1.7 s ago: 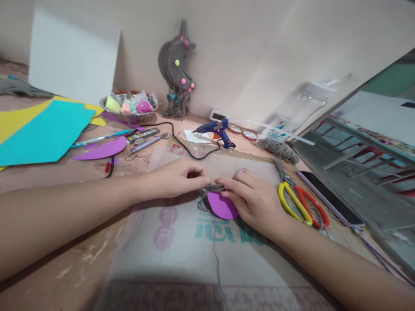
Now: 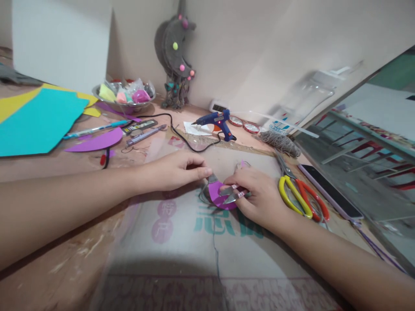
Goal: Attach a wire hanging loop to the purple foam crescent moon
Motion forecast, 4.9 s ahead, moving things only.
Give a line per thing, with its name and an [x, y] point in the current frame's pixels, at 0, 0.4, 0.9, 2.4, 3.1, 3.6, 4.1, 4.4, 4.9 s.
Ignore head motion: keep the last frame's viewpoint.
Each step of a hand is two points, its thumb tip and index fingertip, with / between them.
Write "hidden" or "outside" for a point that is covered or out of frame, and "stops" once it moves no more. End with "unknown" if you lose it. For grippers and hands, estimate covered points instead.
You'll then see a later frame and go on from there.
pink thread snips: [235, 194] [234, 191] [233, 191] [222, 179] [225, 178] [222, 179] [221, 181] [225, 177] [222, 181]
right hand: [232, 188]/[225, 190] [233, 187]/[224, 188] [232, 187]/[222, 187] [226, 183]/[221, 176] [228, 183]/[224, 176] [224, 184]/[220, 178] [223, 184]/[219, 180] [227, 181]/[222, 179] [223, 185]/[219, 178]

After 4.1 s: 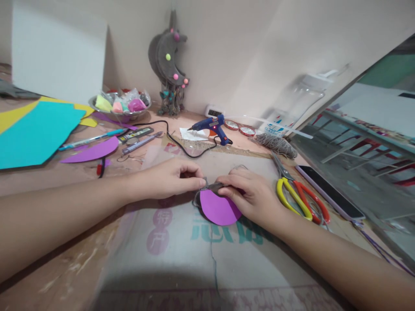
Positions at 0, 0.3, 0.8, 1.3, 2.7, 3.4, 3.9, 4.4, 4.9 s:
purple foam crescent moon: [220, 211] [223, 211] [221, 212] [221, 212] [217, 193] [215, 196] [217, 197] [218, 197] [219, 204]
pink thread snips: [217, 187] [221, 182] [218, 186] [216, 188] [229, 200] [229, 199] [232, 196] [234, 194] [233, 190]
grey twine strand: [199, 194] [200, 192] [199, 193] [199, 194] [203, 192] [202, 193] [204, 188] [205, 187] [202, 195]
left hand: [207, 184]/[198, 191] [206, 183]/[199, 190] [207, 184]/[199, 190] [206, 185]/[199, 191] [202, 183]/[199, 187] [209, 176]/[200, 185] [207, 178]/[194, 189] [208, 174]/[203, 184] [205, 181]/[197, 189]
right hand: [219, 189]/[215, 185] [223, 186]/[218, 185] [219, 190]/[216, 184] [219, 192]/[215, 184] [226, 195]/[217, 188] [224, 191]/[219, 193] [221, 189]/[221, 194] [221, 188]/[223, 193] [221, 195]/[218, 182]

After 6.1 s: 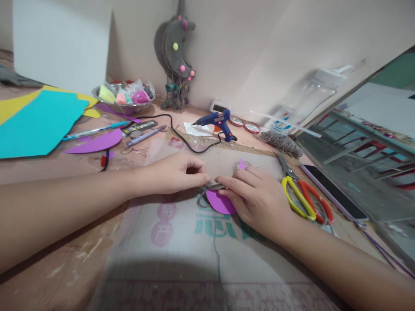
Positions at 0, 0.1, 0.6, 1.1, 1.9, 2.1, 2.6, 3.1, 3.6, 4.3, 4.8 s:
purple foam crescent moon: [222, 204] [222, 204] [231, 200] [237, 204] [236, 197] [237, 194] [237, 194] [235, 171] [226, 182] stops
pink thread snips: [217, 186] [217, 187] [239, 157] [209, 138] [114, 153] stops
blue hot glue gun: [217, 120] [217, 120] [217, 120] [217, 120] [217, 120] [217, 120] [221, 119] [260, 116] [266, 178] [258, 181] [257, 181]
grey twine strand: [203, 194] [203, 194] [206, 191] [206, 197] [208, 190] [209, 188] [209, 186] [207, 163] [207, 170] stops
left hand: [209, 179]/[198, 187] [209, 179]/[198, 186] [210, 178]/[201, 185] [211, 181]/[207, 189] [210, 176]/[207, 184] [212, 175]/[204, 183] [211, 174]/[204, 183] [207, 158]/[200, 169] [206, 161]/[200, 171] stops
right hand: [223, 190]/[218, 181] [223, 190]/[217, 182] [240, 166]/[232, 149] [217, 141]/[201, 129] [211, 129]/[208, 133] [237, 136]/[238, 130] [220, 127]/[221, 124] [252, 131]/[243, 132] [253, 188]/[246, 190] [246, 190]/[249, 198] [244, 189]/[246, 192]

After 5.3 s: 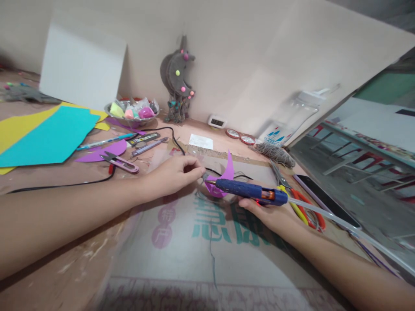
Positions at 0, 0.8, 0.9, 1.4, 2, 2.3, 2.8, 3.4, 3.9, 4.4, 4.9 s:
purple foam crescent moon: [219, 189] [219, 189] [219, 189] [219, 189] [219, 189] [223, 186] [226, 191] [226, 174] [223, 159] [227, 186] [228, 195]
blue hot glue gun: [249, 191] [251, 188] [251, 188] [251, 188] [251, 185] [259, 174] [242, 128] [221, 134] stops
grey twine strand: [204, 177] [204, 177] [204, 177] [205, 177] [204, 178] [205, 176] [206, 183] [205, 168] [203, 160] [216, 170] [223, 177]
left hand: [203, 171]/[199, 180] [203, 170]/[199, 180] [203, 170]/[199, 180] [203, 170]/[199, 180] [204, 171]/[199, 180] [204, 169]/[199, 178] [206, 175]/[200, 183] [204, 162]/[196, 172] [201, 154]/[191, 166] [205, 171]/[199, 181] [207, 177]/[202, 186]
right hand: [236, 198]/[242, 201] [238, 194]/[238, 195] [238, 194]/[238, 195] [238, 193]/[237, 194] [238, 191]/[237, 190] [250, 180]/[251, 194] [237, 135]/[237, 139] [233, 139]/[230, 140] [211, 204]/[209, 194] [228, 158]/[223, 165] [241, 165]/[239, 169]

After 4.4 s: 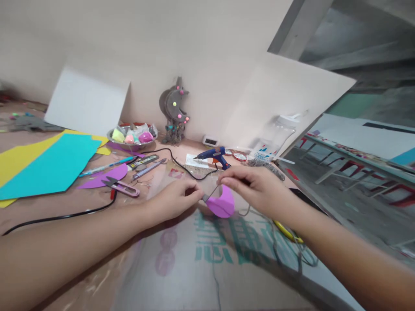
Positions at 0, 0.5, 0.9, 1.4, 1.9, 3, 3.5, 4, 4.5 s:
purple foam crescent moon: [224, 206] [226, 214] [232, 227] [241, 226] [242, 228] [242, 227] [241, 230] [241, 230] [232, 196]
grey twine strand: [213, 191] [219, 197] [224, 198] [219, 205] [219, 202] [216, 210] [215, 211] [214, 213] [206, 193]
left hand: [203, 192]/[197, 202] [205, 197]/[200, 206] [208, 205]/[202, 214] [205, 203]/[202, 212] [206, 205]/[201, 214] [206, 204]/[202, 212] [206, 206]/[200, 213] [206, 208]/[201, 216] [204, 187]/[196, 197]
right hand: [222, 180]/[219, 186] [235, 184]/[233, 188] [240, 177]/[238, 182] [231, 189]/[220, 187] [231, 186]/[222, 188] [221, 202]/[215, 207] [221, 207]/[221, 213] [219, 202]/[221, 209] [227, 193]/[224, 187]

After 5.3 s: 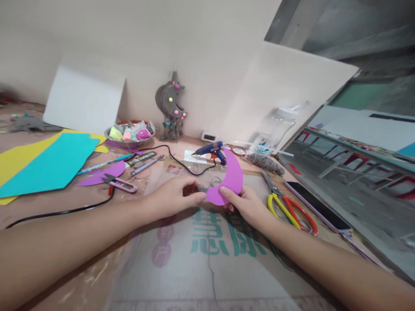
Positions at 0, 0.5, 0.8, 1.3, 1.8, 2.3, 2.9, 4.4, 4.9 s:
purple foam crescent moon: [231, 181] [231, 181] [231, 187] [235, 206] [236, 211] [237, 209] [227, 186] hidden [217, 201]
pink thread snips: [121, 183] [121, 183] [121, 183] [121, 183] [121, 183] [121, 183] [121, 183] [97, 172] [201, 159]
grey twine strand: [204, 189] [207, 189] [206, 183] [212, 190] [209, 197] [210, 196] [206, 185] hidden [203, 192]
left hand: [206, 195]/[205, 193] [203, 189]/[201, 196] [201, 182]/[197, 191] [204, 191]/[198, 198] [205, 195]/[200, 202] [203, 193]/[198, 203] [202, 184]/[196, 193] unknown
right hand: [220, 188]/[224, 203] [220, 189]/[222, 202] [215, 202]/[212, 192] [228, 186]/[222, 175] [214, 196]/[213, 199] [216, 193]/[215, 192] [223, 184]/[227, 197] [103, 180]/[88, 171] [207, 174]/[198, 163]

